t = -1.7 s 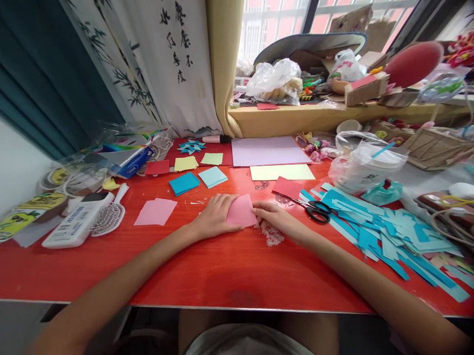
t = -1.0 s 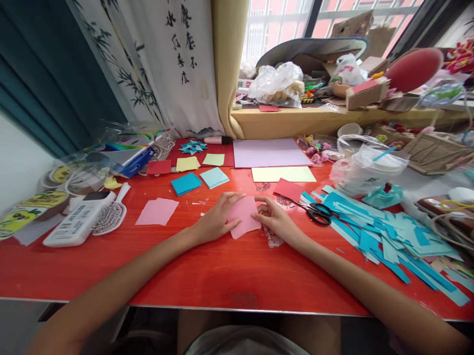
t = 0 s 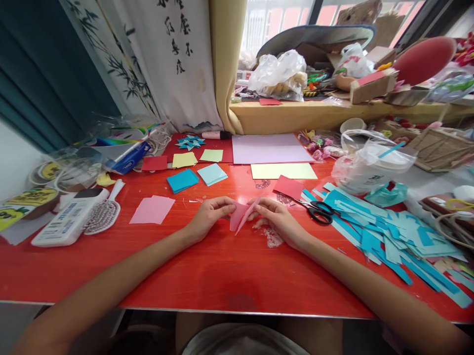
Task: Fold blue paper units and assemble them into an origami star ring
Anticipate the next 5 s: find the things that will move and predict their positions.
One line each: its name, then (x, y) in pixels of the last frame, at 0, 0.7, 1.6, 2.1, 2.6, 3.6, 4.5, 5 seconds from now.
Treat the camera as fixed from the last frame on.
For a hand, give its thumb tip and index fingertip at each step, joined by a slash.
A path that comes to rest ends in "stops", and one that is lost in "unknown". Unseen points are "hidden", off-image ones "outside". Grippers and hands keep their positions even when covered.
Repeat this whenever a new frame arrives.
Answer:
pink paper square: (237, 214) (232, 205) (231, 199) (225, 198) (218, 207) (150, 213) stops
pink paper square: (246, 215) (241, 217) (239, 215) (240, 212) (237, 212) (241, 205) (240, 209) (240, 211)
left hand: (236, 206)/(237, 210) (229, 199)/(221, 205) (231, 198)/(217, 203) (227, 195)/(226, 201) (225, 193)/(227, 199) (151, 185)/(145, 188) (186, 162)/(189, 158) (182, 162)/(191, 151)
right hand: (254, 207)/(249, 207) (247, 217)/(244, 214) (248, 216)/(245, 218) (248, 214)/(246, 216) (249, 215)/(254, 224) (253, 209)/(261, 219) (252, 209)/(255, 219) (251, 211)/(257, 222)

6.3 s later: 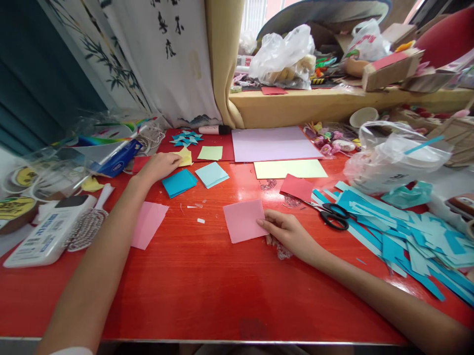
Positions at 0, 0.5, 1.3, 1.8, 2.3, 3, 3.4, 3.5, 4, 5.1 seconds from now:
pink paper square: (245, 221) (247, 224) (254, 217) (256, 215) (255, 214) (258, 214) (256, 216) (255, 215) (249, 213) (228, 213)
peach paper square: hidden hidden hidden hidden hidden hidden (269, 209) (269, 209) (266, 210) (252, 207)
yellow paper square: (184, 157) (212, 142) (261, 197) (258, 202) (262, 217) (268, 237) (263, 237) hidden hidden hidden
left hand: (181, 162)/(183, 160) (200, 147)/(206, 128) (243, 208)/(243, 187) (248, 217)/(246, 192) (251, 214)/(250, 207) (253, 232)/(250, 193) (246, 219)/(247, 196) (244, 214)/(245, 197) (235, 207)/(241, 198) (226, 202)/(228, 196)
right hand: (259, 221)/(264, 231) (266, 220)/(264, 230) (266, 216)/(265, 195) (263, 220)/(260, 209) (262, 220)/(257, 216) (265, 214)/(272, 224) (265, 220)/(268, 222) (266, 219)/(270, 222) (266, 212)/(276, 220) (259, 228)/(253, 210)

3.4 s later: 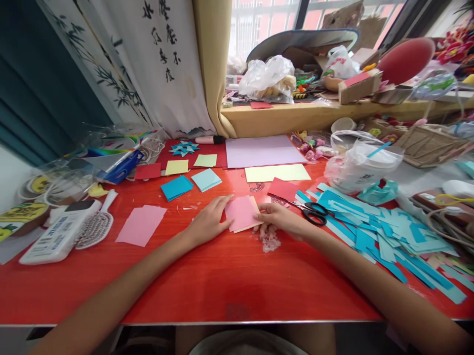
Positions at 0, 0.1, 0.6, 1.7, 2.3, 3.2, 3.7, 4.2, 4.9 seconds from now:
pink paper square: (241, 213) (241, 213) (235, 210) (218, 212) (212, 212) stops
peach paper square: (254, 207) (254, 208) (251, 208) (240, 207) (242, 207) (240, 205) (254, 195) (266, 182) (236, 197)
pink paper square: hidden hidden hidden hidden hidden (242, 221) (242, 221) (262, 235) (265, 239)
left hand: (234, 217)/(235, 197) (233, 213)/(234, 198) (225, 207)/(231, 199) (217, 202)/(219, 198) (231, 219)/(237, 212) (225, 210)/(233, 203) (225, 208)/(229, 195) (241, 241)/(251, 229) (251, 262)/(252, 247)
right hand: (250, 217)/(254, 219) (251, 216)/(256, 219) (252, 210)/(260, 217) (246, 225)/(241, 209) (247, 221)/(241, 214) (250, 219)/(243, 217) (267, 196)/(262, 198) (283, 184)/(277, 186) (258, 200)/(252, 197)

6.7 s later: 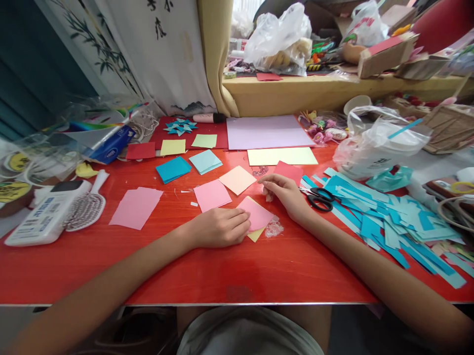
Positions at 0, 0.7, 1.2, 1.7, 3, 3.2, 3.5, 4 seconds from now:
pink paper square: (256, 213) (226, 178) (217, 191) (210, 191) stops
left hand: (244, 232)/(247, 225) (213, 181)/(218, 179) (206, 194)/(200, 199) (224, 210)/(210, 204) (242, 235)/(242, 224) (242, 232)/(242, 225) (243, 236)/(243, 224) (246, 233)/(246, 215)

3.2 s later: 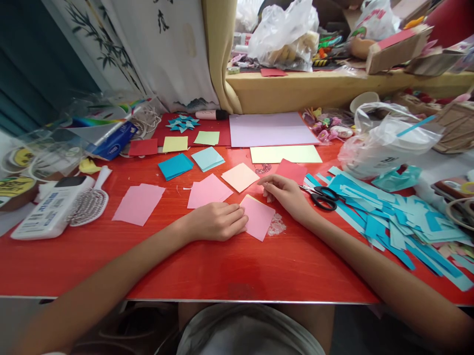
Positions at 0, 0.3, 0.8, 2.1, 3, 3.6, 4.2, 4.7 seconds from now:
left hand: (244, 229)/(244, 223) (246, 234)/(246, 222) (248, 231)/(248, 213) (248, 230)/(250, 199) (248, 230)/(251, 198) (249, 231)/(251, 199) (248, 226)/(251, 190) (239, 200)/(248, 185)
right hand: (266, 186)/(260, 186) (266, 185)/(260, 186) (266, 185)/(259, 186) (264, 188)/(257, 189) (259, 194)/(253, 195) (259, 194)/(254, 188) (256, 200)/(248, 183) (256, 196)/(250, 187)

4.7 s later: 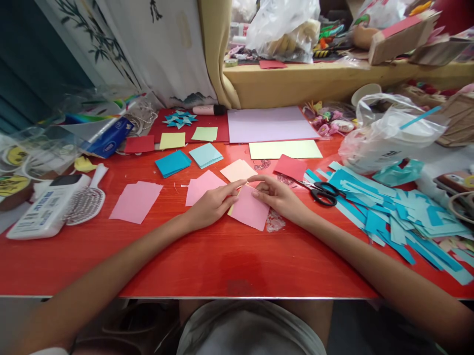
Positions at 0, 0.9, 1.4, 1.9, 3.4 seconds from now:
pink paper square: (250, 208) (257, 209) (222, 167) (204, 167) (199, 192)
yellow paper square: (231, 211) (231, 211) (248, 213) (258, 224) (256, 210)
left hand: (238, 197)/(246, 181) (240, 206)/(251, 202) (208, 166)/(217, 162) (179, 164)/(185, 171) (241, 201)/(237, 209)
right hand: (254, 192)/(248, 183) (256, 189)/(249, 187) (254, 193)/(247, 184) (251, 203)/(248, 208) (255, 189)/(265, 199)

